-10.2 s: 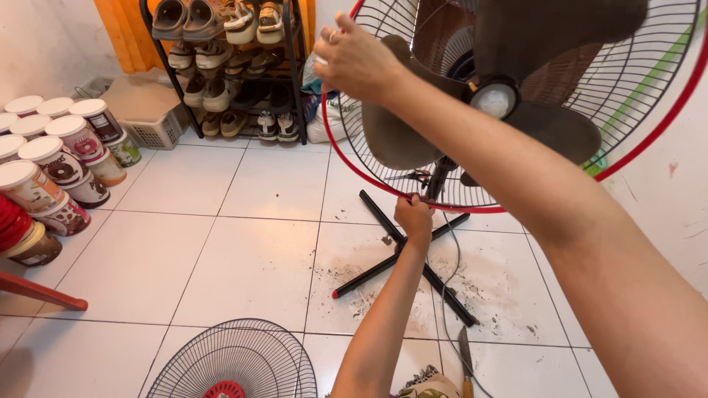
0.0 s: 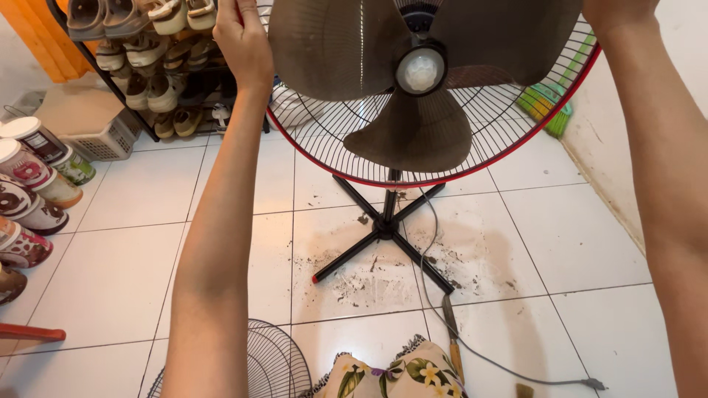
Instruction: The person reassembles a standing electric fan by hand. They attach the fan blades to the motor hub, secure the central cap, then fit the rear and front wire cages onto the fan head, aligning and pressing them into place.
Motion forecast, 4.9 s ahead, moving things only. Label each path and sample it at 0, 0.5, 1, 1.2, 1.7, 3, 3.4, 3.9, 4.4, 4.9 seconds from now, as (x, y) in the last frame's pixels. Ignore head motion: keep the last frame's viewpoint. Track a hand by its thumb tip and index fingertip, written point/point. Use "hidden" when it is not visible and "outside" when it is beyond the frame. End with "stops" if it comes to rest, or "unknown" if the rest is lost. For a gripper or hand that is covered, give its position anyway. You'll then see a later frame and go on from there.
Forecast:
red fan cage rim ring: (431, 39) (429, 41) (427, 37) (425, 21) outside (453, 7) (441, 47) (445, 51) (450, 68) (446, 79)
left hand: outside/(253, 3) outside outside outside/(254, 6) outside (279, 5)/outside (301, 114)/(307, 113) (321, 136)/(324, 139) (354, 163)/(353, 156) (371, 183)/(368, 174)

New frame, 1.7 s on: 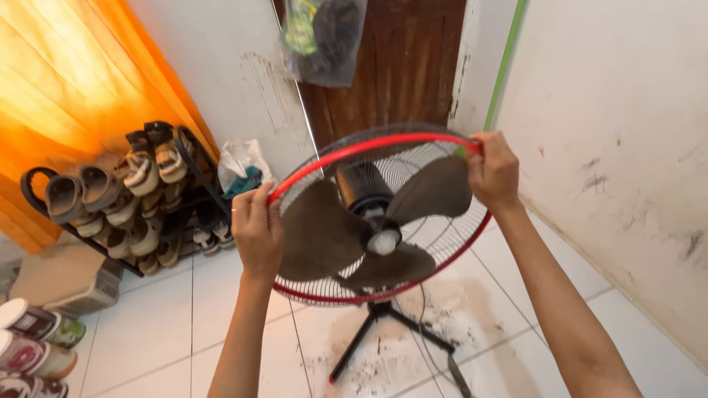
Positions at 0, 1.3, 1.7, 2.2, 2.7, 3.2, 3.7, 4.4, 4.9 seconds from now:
red fan cage rim ring: (378, 218) (378, 219) (378, 218) (382, 214) (390, 212) (390, 214) (382, 213) (393, 207) (398, 210)
left hand: (275, 200)/(269, 187) (251, 252)/(251, 243) (282, 299)/(287, 293) (302, 304)/(305, 303) (335, 310)/(333, 302) (353, 318)/(349, 309) (330, 320)/(330, 305) (333, 319)/(335, 311) (335, 318)/(338, 311)
right hand: (473, 149)/(473, 142) (496, 190)/(493, 191) (493, 236)/(485, 236) (487, 241)/(485, 244) (456, 275)/(457, 264) (432, 285)/(436, 277) (441, 293)/(436, 278) (441, 288)/(440, 278) (441, 288)/(445, 280)

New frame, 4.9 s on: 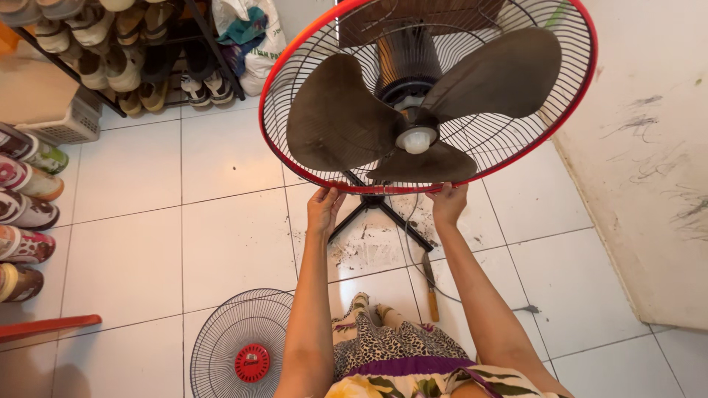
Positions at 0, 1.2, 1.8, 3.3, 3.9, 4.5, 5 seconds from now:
red fan cage rim ring: (428, 86) (434, 77) (429, 82) (435, 85) (430, 79) (443, 81) (444, 87)
left hand: (333, 188)/(336, 182) (293, 169)/(301, 168) (301, 167)/(305, 173) (329, 187)/(336, 182) (329, 182)/(336, 182) (287, 167)/(293, 152) (289, 171)/(293, 159)
right hand: (447, 181)/(452, 174) (444, 182)/(452, 168) (445, 182)/(452, 178) (414, 190)/(417, 186) (408, 190)/(412, 187) (388, 192)/(394, 189) (389, 191)/(394, 189)

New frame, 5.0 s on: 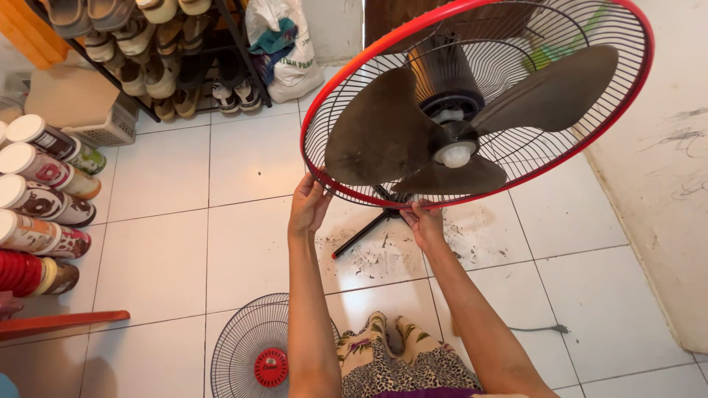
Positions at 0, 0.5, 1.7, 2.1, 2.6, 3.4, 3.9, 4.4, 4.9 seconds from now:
left hand: (317, 182)/(322, 170) (319, 176)/(323, 173) (348, 196)/(352, 192) (348, 196)/(352, 194) (332, 192)/(334, 182) (329, 187)/(328, 182) (316, 169)/(317, 160) stops
right hand: (414, 204)/(419, 202) (414, 205)/(420, 203) (408, 207)/(416, 203) (406, 208)/(412, 207) (405, 207)/(410, 206) (406, 207)/(411, 206) (403, 206)/(410, 204) (403, 203)/(411, 203) (380, 193)/(379, 192)

